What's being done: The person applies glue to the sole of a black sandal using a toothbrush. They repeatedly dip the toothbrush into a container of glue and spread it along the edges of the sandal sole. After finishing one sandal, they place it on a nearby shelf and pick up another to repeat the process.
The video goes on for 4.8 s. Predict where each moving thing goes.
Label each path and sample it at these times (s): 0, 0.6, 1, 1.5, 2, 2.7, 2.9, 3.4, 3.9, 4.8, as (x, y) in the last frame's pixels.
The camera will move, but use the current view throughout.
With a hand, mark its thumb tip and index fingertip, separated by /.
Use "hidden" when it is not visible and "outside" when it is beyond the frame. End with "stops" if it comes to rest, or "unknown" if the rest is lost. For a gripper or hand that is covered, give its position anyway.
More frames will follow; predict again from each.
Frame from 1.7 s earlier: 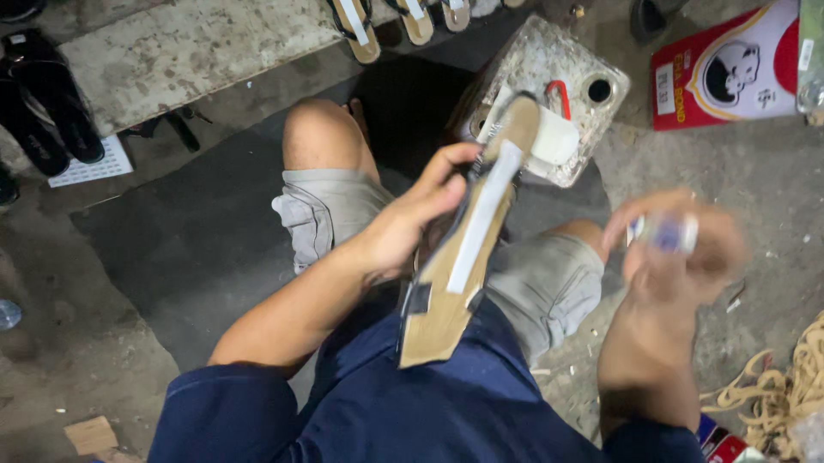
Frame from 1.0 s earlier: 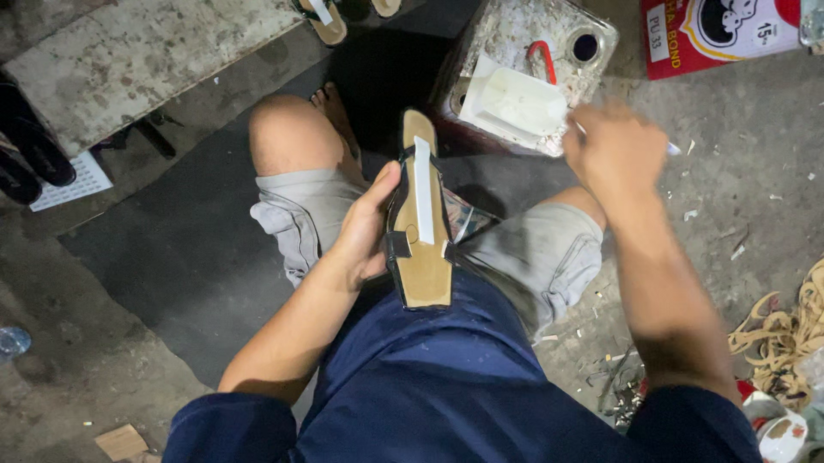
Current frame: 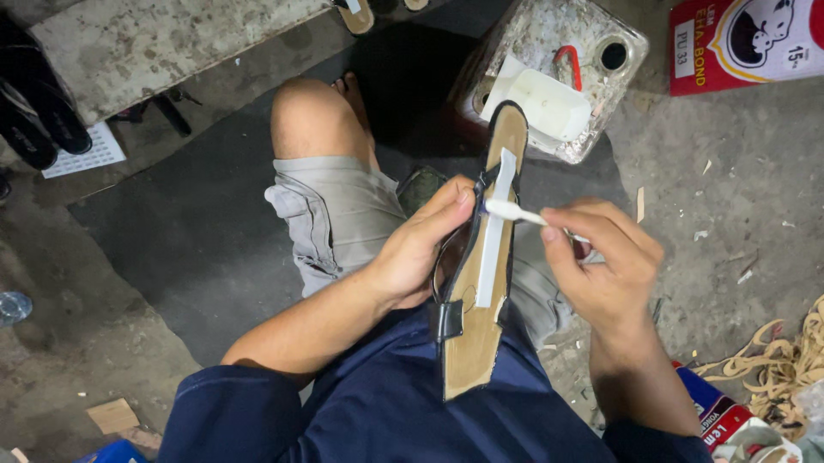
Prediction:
white and blue toothbrush: (536, 220) (531, 227) (520, 260) (527, 280) (528, 284) (528, 281) (524, 287) (524, 291) (533, 281) (533, 297)
black sandal with tan underside: (482, 255) (490, 240) (483, 212) (480, 195) (474, 197) (477, 196) (472, 194) (473, 196) (482, 200) (475, 200)
left hand: (467, 195)/(481, 209) (468, 197)/(482, 211) (458, 191)/(468, 203) (453, 191)/(466, 200) (448, 184)/(461, 197) (450, 184)/(463, 194) (444, 170)/(455, 186) (445, 168)/(460, 179) (461, 174)/(467, 192) (453, 168)/(465, 180)
right hand: (550, 225)/(554, 214) (537, 230)/(545, 222) (525, 263)/(533, 252) (535, 280)/(543, 266) (534, 281)/(540, 266) (535, 278)/(542, 264) (531, 283)/(537, 270) (530, 285)/(538, 274) (540, 275)/(550, 265) (536, 290)/(546, 279)

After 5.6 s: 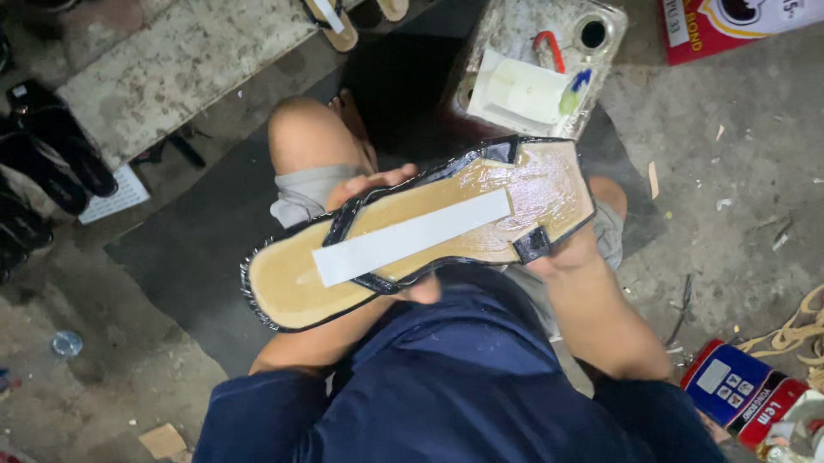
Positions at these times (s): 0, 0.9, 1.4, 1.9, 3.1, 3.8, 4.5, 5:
white and blue toothbrush: (569, 109) (444, 65) (526, 129) (532, 154) (515, 157) (504, 150) (604, 195) (623, 211)
black sandal with tan underside: (418, 234) (379, 210) (231, 79) (265, 21) outside stops
black sandal with tan underside: (64, 139) (64, 139) (64, 139) (64, 139) (64, 139) (85, 153) (547, 151) (600, 193)
left hand: (433, 270)/(366, 177) (314, 142)/(372, 127) (200, 69)/(215, 62) outside (141, 166)/(77, 181) (135, 175)/(134, 179) (484, 205)/(482, 160) (544, 179)/(547, 109)
right hand: (546, 227)/(520, 164) (431, 127)/(433, 112) (497, 146)/(512, 148) (507, 167)/(518, 171) (504, 181)/(501, 172) (493, 171)/(492, 167) (537, 231)/(568, 222) (590, 241)/(595, 239)

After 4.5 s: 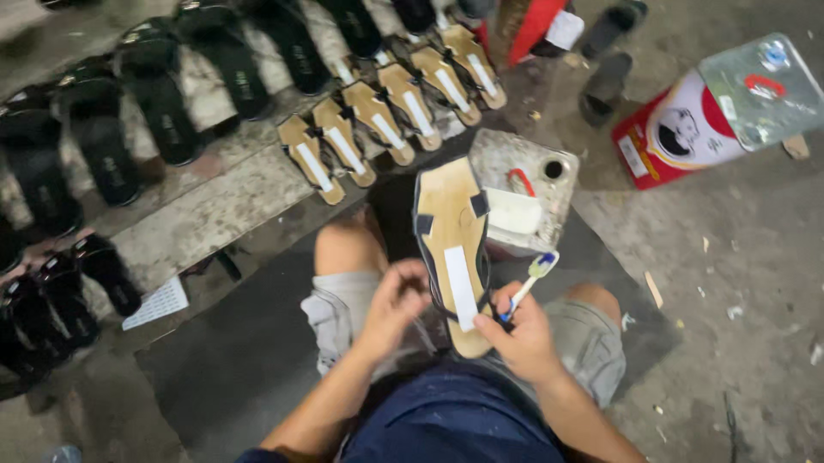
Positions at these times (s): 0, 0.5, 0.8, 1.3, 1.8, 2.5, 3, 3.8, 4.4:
white and blue toothbrush: (524, 288) (556, 303) (545, 213) (519, 240) (486, 276) (485, 301) (486, 292) (497, 273) (499, 297)
black sandal with tan underside: (453, 255) (490, 288) (453, 258) (431, 248) (449, 236) (438, 239) (447, 253) (455, 279) (450, 270)
left hand: (423, 298)/(426, 267) (458, 275)/(468, 229) (454, 289)/(420, 233) (444, 285)/(409, 233) (459, 291)/(444, 266) (454, 299)/(435, 275) (458, 314)/(437, 268) (463, 344)/(450, 262) (464, 338)/(444, 242)
right hand: (478, 321)/(501, 311) (534, 331)/(538, 329) (554, 225)/(550, 214) (552, 221)/(550, 214) (492, 288)/(489, 274) (490, 300)/(490, 291) (489, 293)/(492, 286) (502, 276)/(506, 269) (502, 297)/(508, 286)

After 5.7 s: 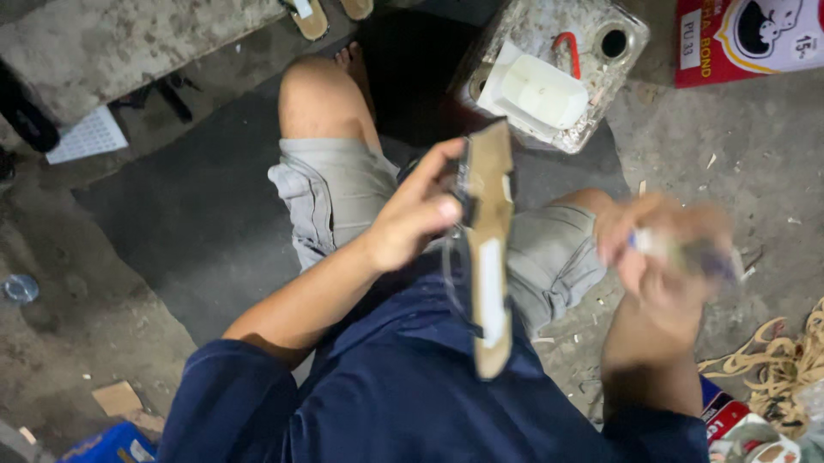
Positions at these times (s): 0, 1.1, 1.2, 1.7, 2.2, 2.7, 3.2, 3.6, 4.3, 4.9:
white and blue toothbrush: (676, 252) (543, 216) (546, 210) (556, 220) (547, 246) (550, 237) (547, 263) (550, 240) (600, 251) (585, 142)
black sandal with tan underside: (487, 244) (507, 247) (506, 249) (508, 256) (507, 241) (506, 237) (500, 228) (514, 235) (495, 142) (454, 127)
left hand: (456, 208)/(478, 145) (486, 221)/(497, 145) (488, 223)/(496, 147) (492, 244)/(502, 162) (486, 221)/(490, 138) (491, 226)/(487, 140) (478, 208)/(476, 124) (497, 218)/(500, 129) (415, 127)/(450, 101) (413, 132)/(476, 144)
right hand: (650, 250)/(651, 236) (544, 222)/(551, 212) (551, 217)/(558, 213) (571, 223)/(577, 215) (557, 244)/(565, 237) (564, 241)/(573, 233) (553, 261)/(561, 254) (555, 243)/(566, 234) (531, 268)/(524, 236) (587, 159)/(594, 142)

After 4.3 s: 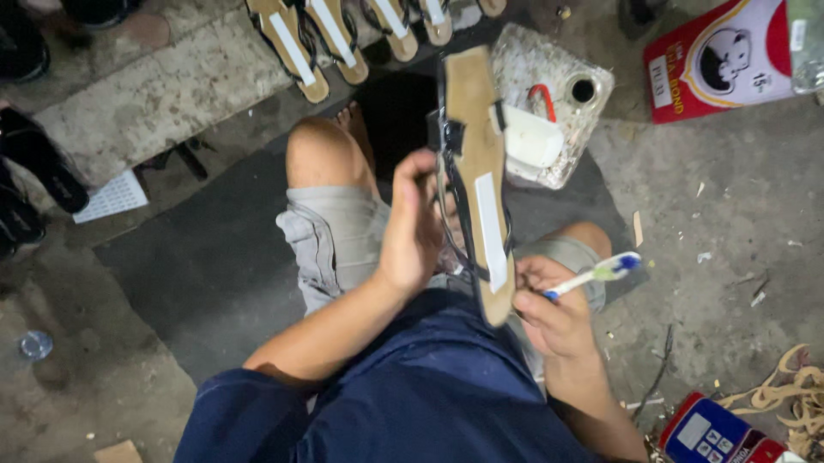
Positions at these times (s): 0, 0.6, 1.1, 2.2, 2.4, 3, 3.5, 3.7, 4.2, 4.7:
white and blue toothbrush: (582, 279) (560, 184) (606, 168) (515, 240) (509, 249) (507, 255) (505, 260) (506, 274) (511, 259) (507, 268)
black sandal with tan underside: (476, 186) (443, 176) (433, 188) (494, 197) (491, 186) (477, 174) (462, 170) (462, 170) (473, 179) (470, 175)
left hand: (405, 176)/(435, 154) (407, 182)/(464, 190) (394, 188)/(451, 194) (446, 225)/(485, 190) (443, 218)/(484, 179) (439, 211)/(472, 157) (430, 212)/(453, 154) (430, 213)/(454, 152) (445, 220)/(467, 166) (434, 206)/(463, 156)
right hand: (521, 298)/(513, 270) (564, 198)/(569, 183) (573, 164)/(573, 159) (521, 240)/(524, 236) (516, 250)/(519, 244) (514, 255)/(519, 252) (518, 266)/(519, 257) (519, 272)/(522, 264) (524, 264)/(527, 255) (513, 268)/(518, 264)

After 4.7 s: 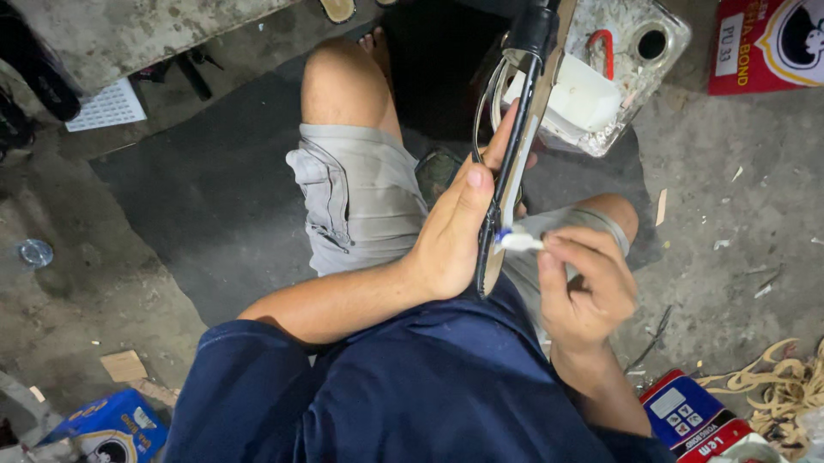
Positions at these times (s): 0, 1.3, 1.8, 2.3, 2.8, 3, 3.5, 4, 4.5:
white and blue toothbrush: (538, 244) (635, 200) (620, 120) (564, 229) (545, 257) (548, 263) (594, 203) (617, 178) (631, 175)
black sandal with tan underside: (521, 135) (536, 163) (491, 172) (519, 157) (523, 172) (523, 177) (525, 195) (525, 229) (521, 232)
left hand: (476, 167)/(513, 110) (525, 192)/(518, 158) (491, 192)/(477, 160) (502, 195)/(501, 214) (511, 206)/(514, 219) (507, 216)/(510, 208) (508, 217)/(522, 127) (507, 223)/(551, 159) (508, 221)/(551, 160)
right hand: (544, 246)/(552, 242) (588, 194)/(609, 180) (592, 113)/(592, 105) (575, 233)/(575, 222) (550, 261)/(555, 254) (550, 266)/(558, 259) (592, 221)/(605, 208) (613, 196)/(632, 186) (626, 190)/(644, 183)

